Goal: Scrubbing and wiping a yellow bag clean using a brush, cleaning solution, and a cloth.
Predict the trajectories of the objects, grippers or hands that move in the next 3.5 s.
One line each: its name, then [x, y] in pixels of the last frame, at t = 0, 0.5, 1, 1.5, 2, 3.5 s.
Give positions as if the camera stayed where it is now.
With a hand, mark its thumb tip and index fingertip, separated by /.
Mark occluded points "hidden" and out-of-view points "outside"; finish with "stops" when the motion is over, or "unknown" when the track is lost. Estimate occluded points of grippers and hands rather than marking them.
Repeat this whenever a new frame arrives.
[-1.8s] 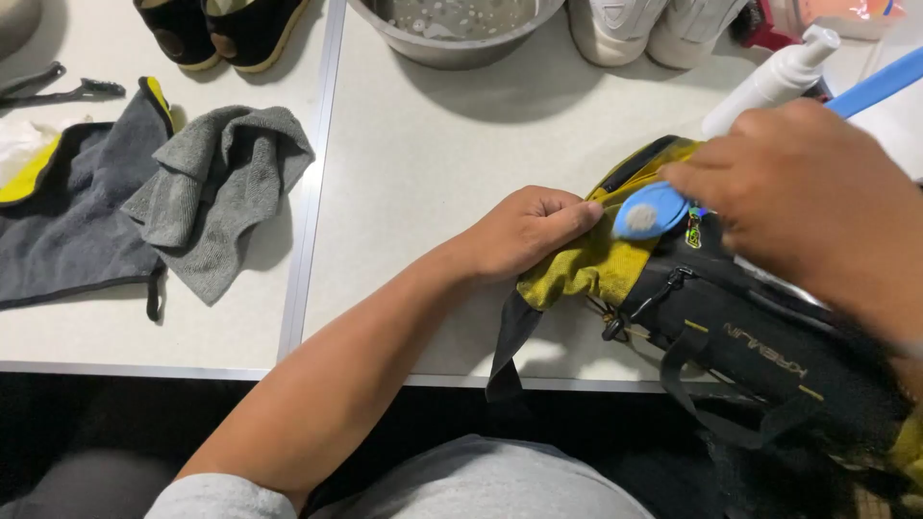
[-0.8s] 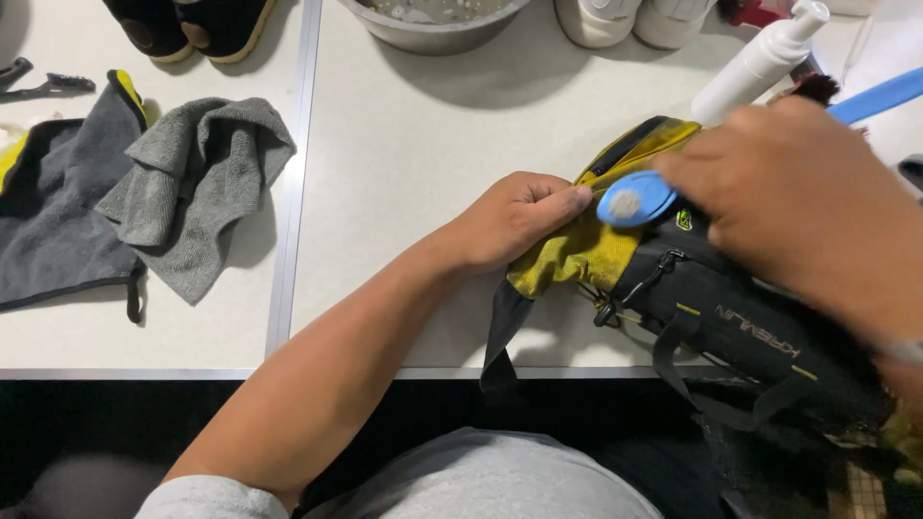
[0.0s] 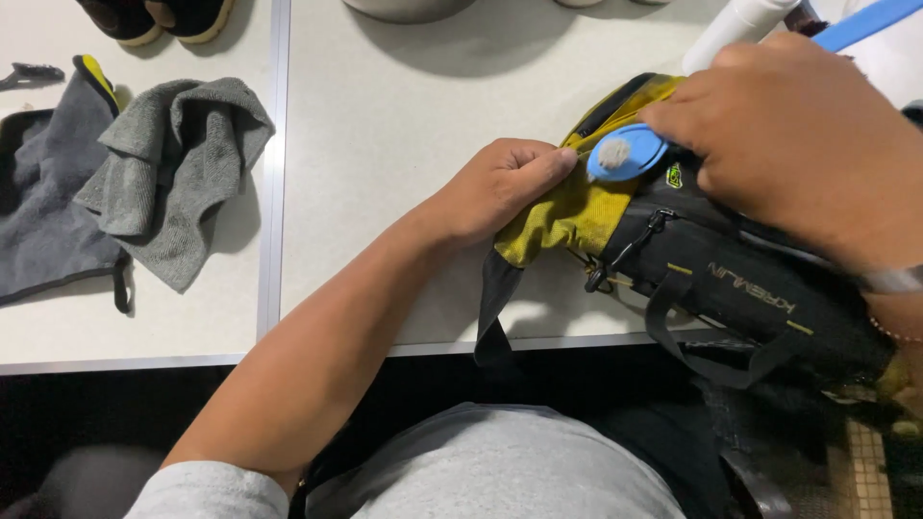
yellow and black bag: [710, 238] [672, 265] [706, 247] [679, 265] [700, 254] [697, 259]
blue long-handled brush: [750, 89] [743, 122] [742, 108] [732, 130] [744, 128] [649, 164]
left hand: [574, 155]/[530, 195] [576, 157]/[532, 200] [577, 157]/[548, 201] [574, 161]/[563, 209] [577, 161]/[553, 203] [575, 170]/[547, 209]
right hand: [715, 164]/[659, 128] [690, 184]/[661, 189] [727, 167]/[671, 140] [691, 200]/[649, 181] [717, 178]/[668, 153] [723, 186]/[697, 173]

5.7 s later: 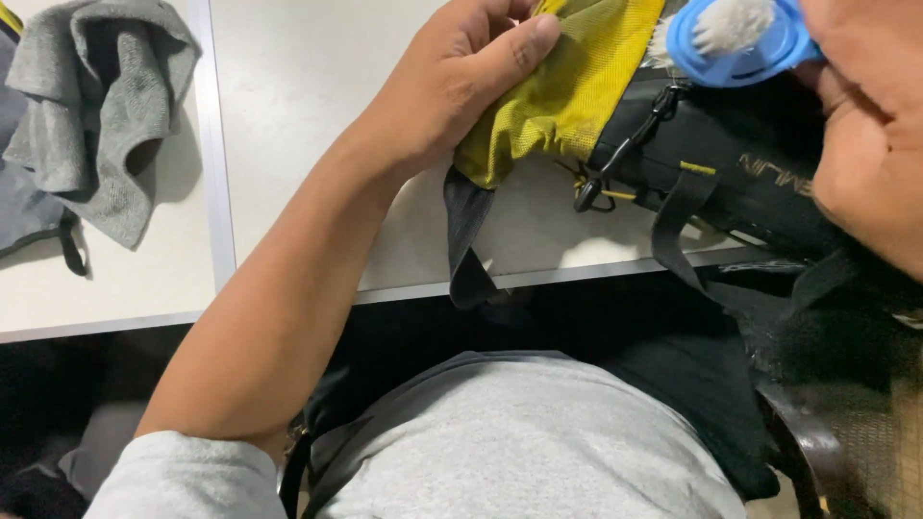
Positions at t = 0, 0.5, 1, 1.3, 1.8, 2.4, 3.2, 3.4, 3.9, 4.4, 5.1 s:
yellow and black bag: [728, 123] [741, 103] [760, 109] [805, 110] [801, 92] [819, 130] [782, 59] [752, 98] [728, 86] [774, 63] [750, 97]
blue long-handled brush: hidden [775, 26] [809, 6] [922, 26] outside outside [900, 117] outside [861, 43] [852, 185] outside
left hand: [543, 42]/[555, 45] [520, 179]/[561, 47] [535, 127]/[589, 50] [511, 110]/[535, 127] [514, 209]/[519, 169] [563, 316]/[553, 293] [556, 172]/[553, 168] [551, 168]/[558, 167] [546, 174]/[543, 176] [549, 173]/[545, 175] [540, 171]/[528, 171]

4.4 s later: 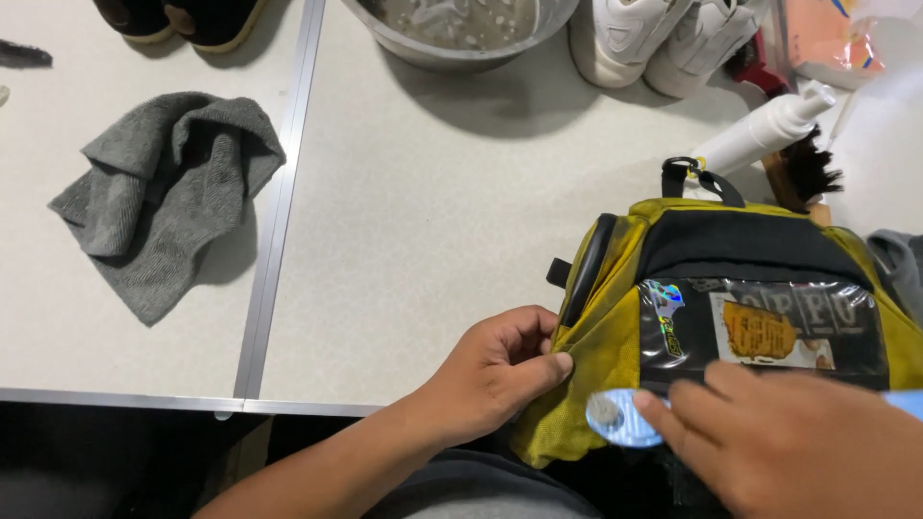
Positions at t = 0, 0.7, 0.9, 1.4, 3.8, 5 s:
yellow and black bag: [728, 339] [713, 354] [712, 324] [707, 297] [740, 368] [767, 381]
blue long-handled brush: [764, 414] [767, 273] [742, 287] [729, 311] hidden [667, 501]
left hand: [566, 359]/[564, 359] [561, 356]/[551, 352] [563, 355]/[557, 348] [565, 356]/[553, 348] [565, 358]/[569, 347] [550, 434]/[565, 381]
right hand: [692, 460]/[633, 400] [674, 341]/[645, 312] [658, 375]/[624, 345] [638, 391]/[614, 359] unknown

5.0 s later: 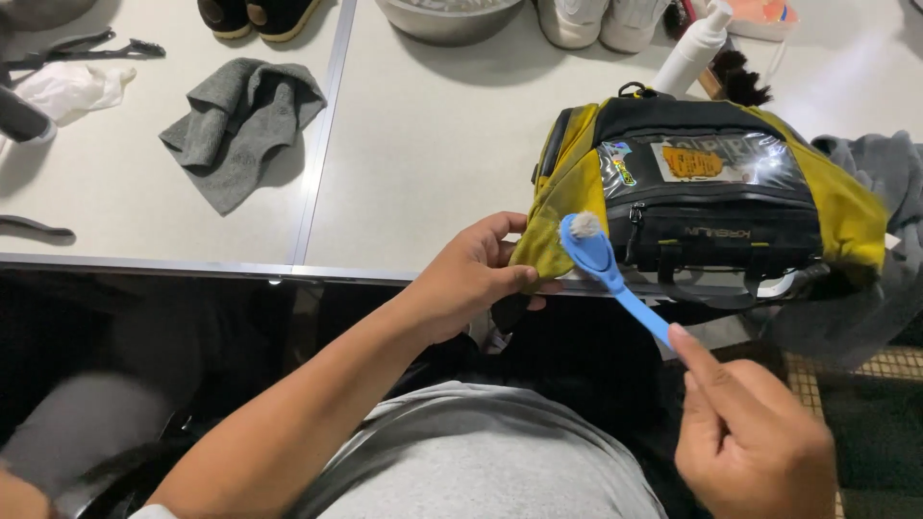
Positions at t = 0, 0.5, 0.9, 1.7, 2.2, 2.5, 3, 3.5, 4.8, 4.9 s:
blue long-handled brush: [635, 306] [634, 310] [586, 342] [576, 330] [590, 329] [600, 321] [620, 317] [613, 319] [629, 309] [640, 303]
left hand: [538, 272]/[549, 235] [531, 283]/[555, 237] [516, 267]/[553, 237] [519, 229]/[543, 239] [527, 229]/[545, 239] [552, 268]/[551, 240] [557, 274]/[537, 228] [559, 284]/[534, 222] [557, 276]/[544, 214] [558, 277]/[548, 217]
right hand: [684, 381]/[663, 334] [685, 371]/[661, 336] [670, 394]/[640, 352] [656, 389]/[621, 347] [651, 386]/[626, 345] [657, 380]/[640, 347] [654, 387]/[654, 330] [640, 388]/[645, 337] [651, 377]/[655, 330] [664, 373]/[672, 327]

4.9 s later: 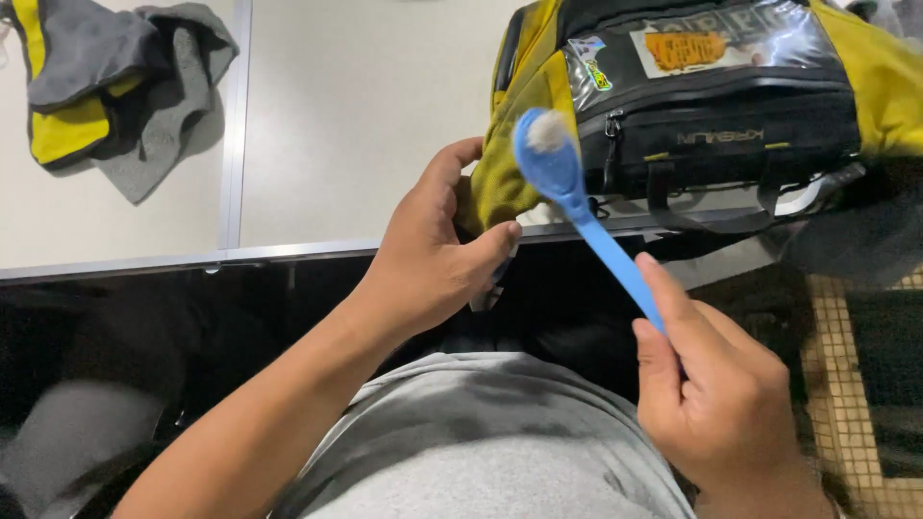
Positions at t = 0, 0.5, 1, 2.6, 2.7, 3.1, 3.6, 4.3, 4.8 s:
yellow and black bag: [699, 94] [701, 53] [681, 67] [500, 61] [420, 143] [432, 153] [516, 45] [525, 78] [549, 58]
blue long-handled brush: [606, 248] [640, 210] outside outside stops
plain gray soft cloth: [896, 10] [896, 10] [896, 10] hidden [552, 101] [508, 93] [604, 14] [624, 12] outside
left hand: [512, 225]/[498, 153] [522, 159]/[488, 137] [478, 148]/[466, 127] [401, 97]/[408, 105] [404, 100]/[411, 107] [412, 111]/[415, 111] [406, 101]/[400, 114] [399, 100]/[398, 116] [407, 55]/[412, 96]
right hand: [651, 324]/[657, 268] [703, 268]/[689, 204] outside unknown

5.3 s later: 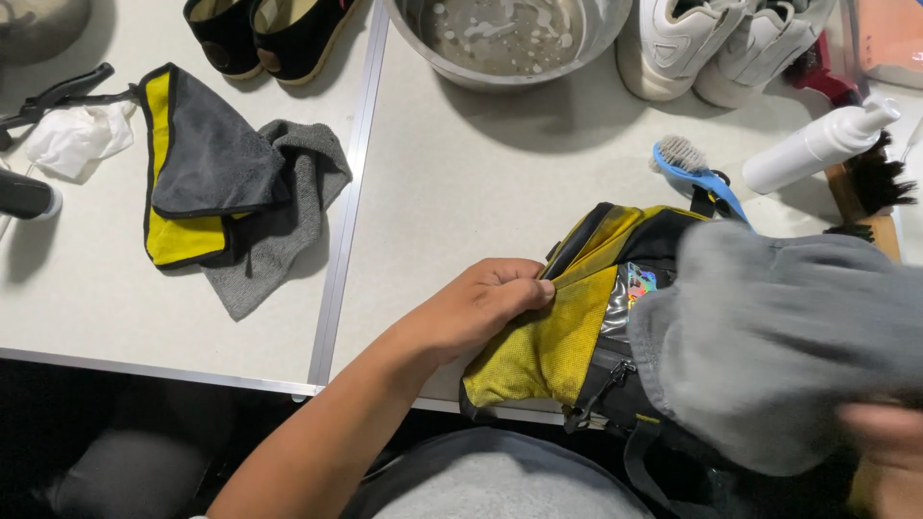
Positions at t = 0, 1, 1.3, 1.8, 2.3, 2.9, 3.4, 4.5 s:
yellow and black bag: [627, 332] [636, 287] [620, 353] [619, 364] [622, 264] [727, 352] [708, 350] [657, 302]
plain gray soft cloth: [779, 339] [749, 307] [761, 269] [759, 274] [731, 312] outside outside outside
left hand: [553, 289]/[522, 310] [549, 291]/[513, 315] [553, 284]/[521, 313] [551, 288]/[516, 318] [548, 283]/[555, 309] [556, 431]/[546, 288] [485, 396]/[546, 310] [515, 193]/[515, 206]
right hand: [737, 401]/[786, 285] [585, 371]/[568, 359] [640, 300]/[635, 278] [641, 332]/[607, 302] [587, 356]/[543, 333] outside outside [853, 285]/[829, 265]

